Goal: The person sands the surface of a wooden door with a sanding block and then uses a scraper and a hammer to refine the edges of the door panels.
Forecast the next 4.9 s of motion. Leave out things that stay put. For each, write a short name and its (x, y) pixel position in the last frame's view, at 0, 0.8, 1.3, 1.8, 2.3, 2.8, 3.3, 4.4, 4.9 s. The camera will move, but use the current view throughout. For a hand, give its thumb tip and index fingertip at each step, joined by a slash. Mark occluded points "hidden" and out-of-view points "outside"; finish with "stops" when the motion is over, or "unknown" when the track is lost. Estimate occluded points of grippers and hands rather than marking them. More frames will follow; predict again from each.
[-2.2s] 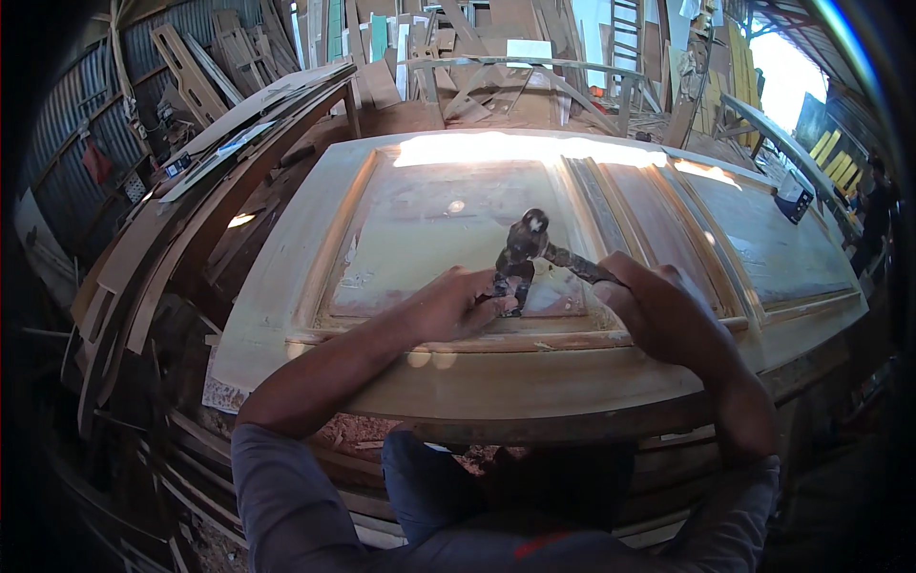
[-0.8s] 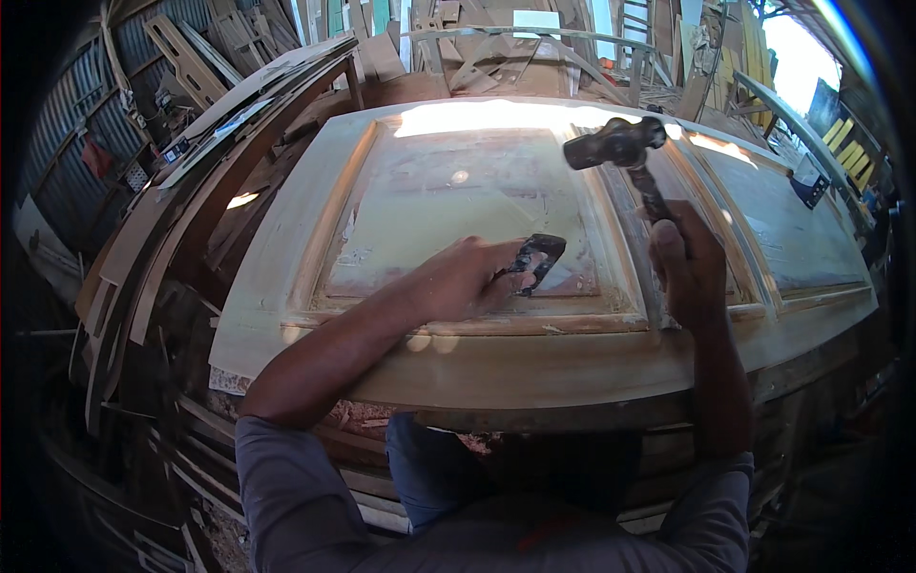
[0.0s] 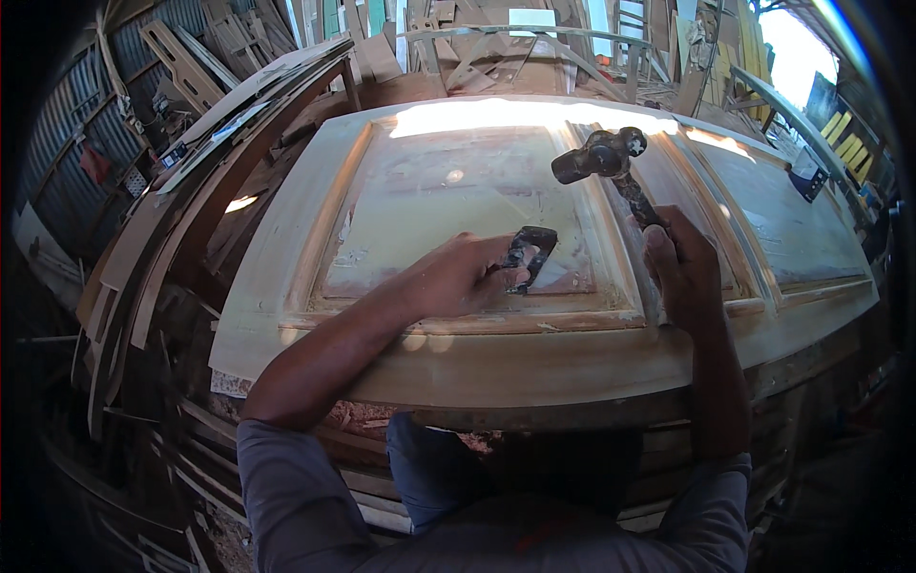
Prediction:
ball-peen hammer: (630, 189) (620, 204) (643, 175) (659, 168) (658, 172) (648, 181) (626, 226) (653, 206) (744, 341)
flat metal scraper blade: (528, 259) (511, 236) (511, 236) (554, 258) (497, 232) (431, 246) (427, 231) (583, 267) (598, 272)
left hand: (521, 276)/(524, 256) (515, 257)/(523, 235) (525, 264)/(513, 227) (569, 256)/(556, 257) (531, 235)/(513, 223) (459, 265)/(458, 257) (449, 237)/(441, 237) (583, 295)/(572, 264) (599, 293)/(592, 276)
right hand: (646, 227)/(641, 226) (644, 242)/(640, 235) (659, 220)/(652, 219) (671, 214)/(658, 219) (671, 216)/(657, 217) (662, 222)/(650, 226) (647, 243)/(657, 241) (671, 250)/(678, 253) (746, 381)/(713, 365)

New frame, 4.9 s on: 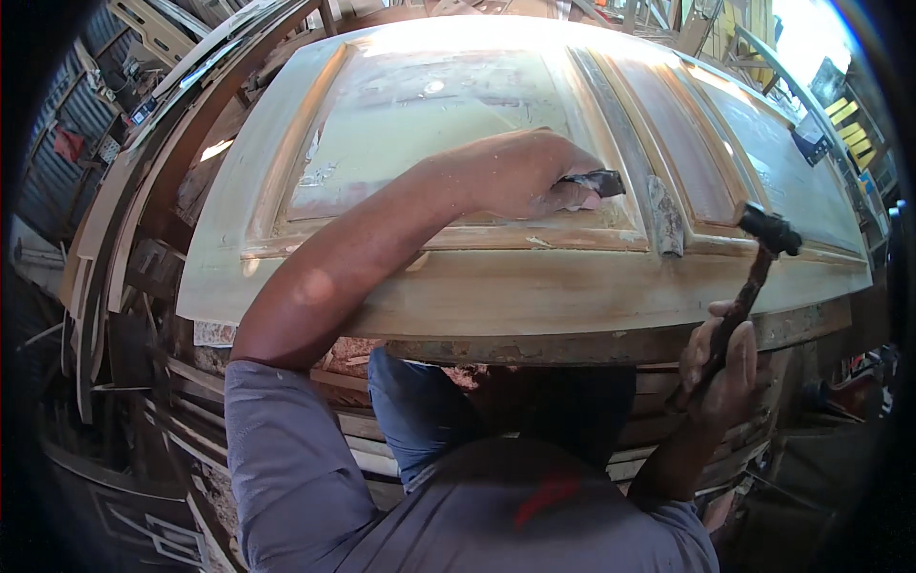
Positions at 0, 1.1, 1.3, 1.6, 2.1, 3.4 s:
ball-peen hammer: (753, 281) (658, 291) (650, 293) (650, 292) (662, 280) (651, 265)
flat metal scraper blade: (593, 186) (586, 213) (590, 217) (586, 214) (586, 212) (586, 199)
left hand: (595, 209)/(586, 191) (576, 219)/(581, 201) (578, 220)/(578, 204) (574, 216)/(578, 199) (577, 215)/(585, 194) (574, 203)/(579, 186)
right hand: (755, 326)/(719, 303) (622, 345)/(666, 286) (614, 349)/(662, 289) (612, 345)/(658, 283) (629, 329)/(666, 275) (634, 315)/(660, 252)

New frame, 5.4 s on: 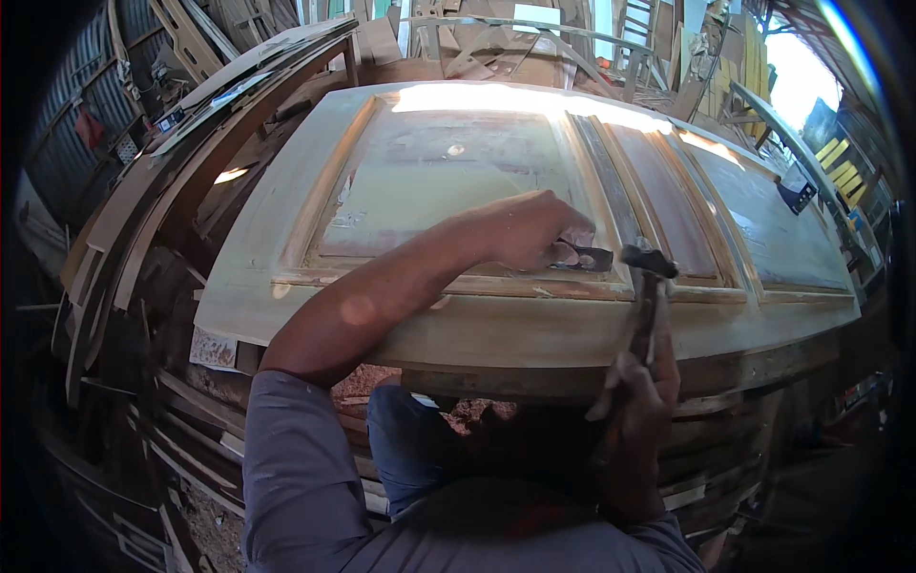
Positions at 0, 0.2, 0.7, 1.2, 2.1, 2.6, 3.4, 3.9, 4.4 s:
flat metal scraper blade: (581, 258) (582, 258) (587, 262) (587, 267) (581, 262) (585, 269) (534, 201) (460, 177) (494, 221)
left hand: (572, 259)/(582, 242) (568, 257)/(580, 244) (573, 266)/(579, 252) (574, 266)/(584, 251) (567, 265)/(573, 248) (571, 268)/(586, 255) (545, 191)/(542, 178) (478, 145)/(495, 170) (520, 233)/(526, 212)

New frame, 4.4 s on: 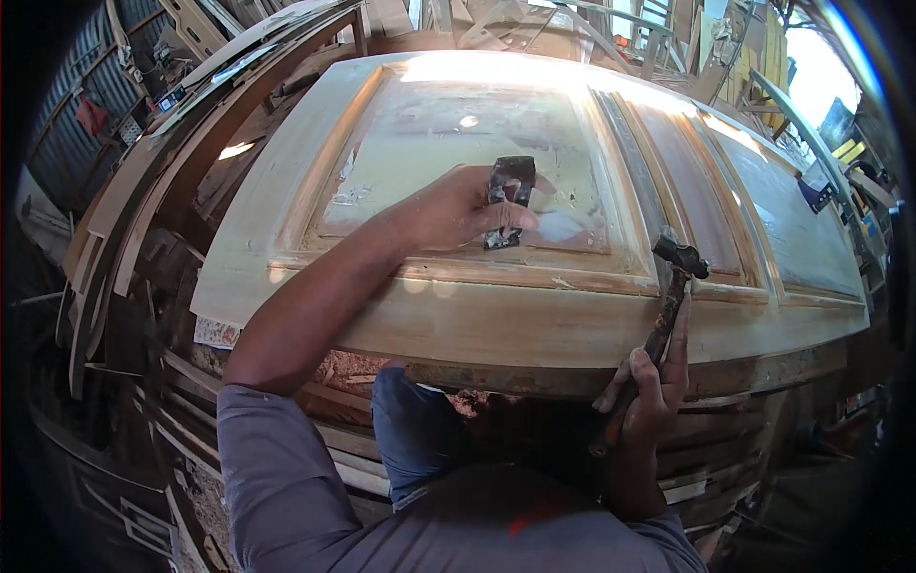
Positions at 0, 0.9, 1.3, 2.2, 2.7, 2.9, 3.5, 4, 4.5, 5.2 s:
ball-peen hammer: (671, 301) (679, 295) (592, 190) (645, 111) (682, 127) (690, 129) (653, 156) (591, 202) (578, 225) (577, 227)
flat metal scraper blade: (508, 202) (527, 205) (519, 212) (523, 205) (498, 182) (493, 191) (474, 167) (443, 172) (437, 172) (455, 168)
left hand: (537, 217)/(544, 193) (539, 226)/(521, 218) (533, 228)/(515, 218) (526, 226)/(512, 216) (510, 200)/(502, 197) (503, 214)/(488, 208) (490, 184)/(492, 180) (455, 167)/(463, 147) (458, 173)/(455, 167) (473, 166)/(478, 160)
right hand: (640, 357)/(679, 300) (649, 354)/(693, 294) (653, 247)/(633, 174) (649, 227)/(622, 152) (686, 182)/(692, 133) (688, 179)/(694, 142) (665, 209)/(668, 164) (627, 248)/(616, 199) (619, 262)/(608, 219) (618, 266)/(619, 228)

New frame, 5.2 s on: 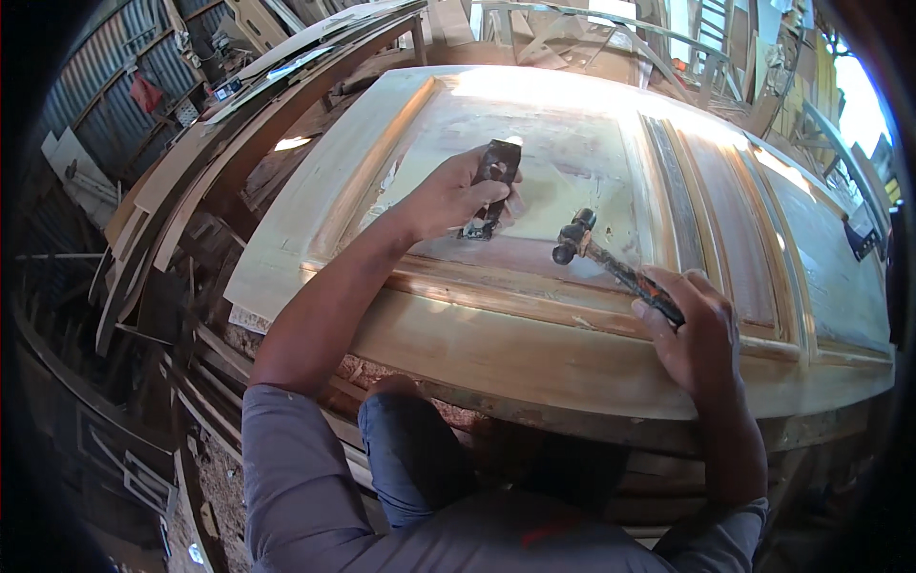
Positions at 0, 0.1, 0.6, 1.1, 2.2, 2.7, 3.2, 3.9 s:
ball-peen hammer: (608, 262) (611, 260) (621, 260) (629, 257) hidden (623, 253) (623, 254) (648, 236)
flat metal scraper blade: (491, 189) (499, 190) (549, 231) (557, 238) (548, 235) (549, 237) (547, 236) (542, 236)
left hand: (509, 188)/(516, 183) (516, 191)/(525, 185) (560, 235)/(574, 231) (564, 249)/(570, 241) (552, 244)/(564, 231) (552, 245)/(561, 234) stops

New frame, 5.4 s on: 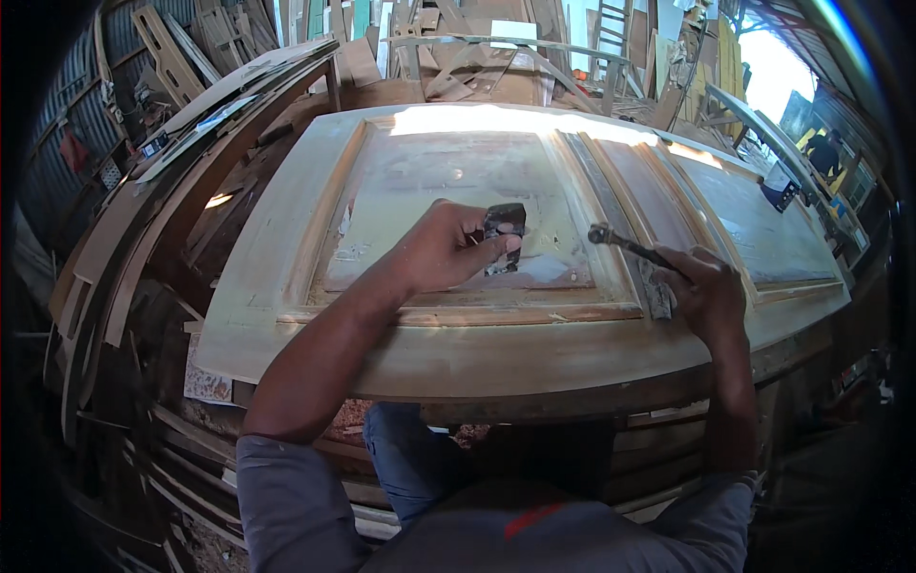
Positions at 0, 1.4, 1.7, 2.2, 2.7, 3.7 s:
ball-peen hammer: (635, 249) (639, 286) (631, 326) (556, 425) (560, 434) (647, 322)
flat metal scraper blade: (502, 238) (493, 327) (491, 324) (488, 321) (489, 321) (440, 302)
left hand: (509, 244)/(502, 245) (467, 338)/(508, 303) (463, 341)/(508, 302) (461, 340)/(503, 304) (461, 338)/(505, 305) (458, 297)/(470, 266)
right hand: (666, 275)/(665, 249) (654, 321)/(673, 296) (639, 345)/(661, 316) (599, 425)/(602, 398) (611, 419)/(605, 402) (655, 342)/(673, 316)

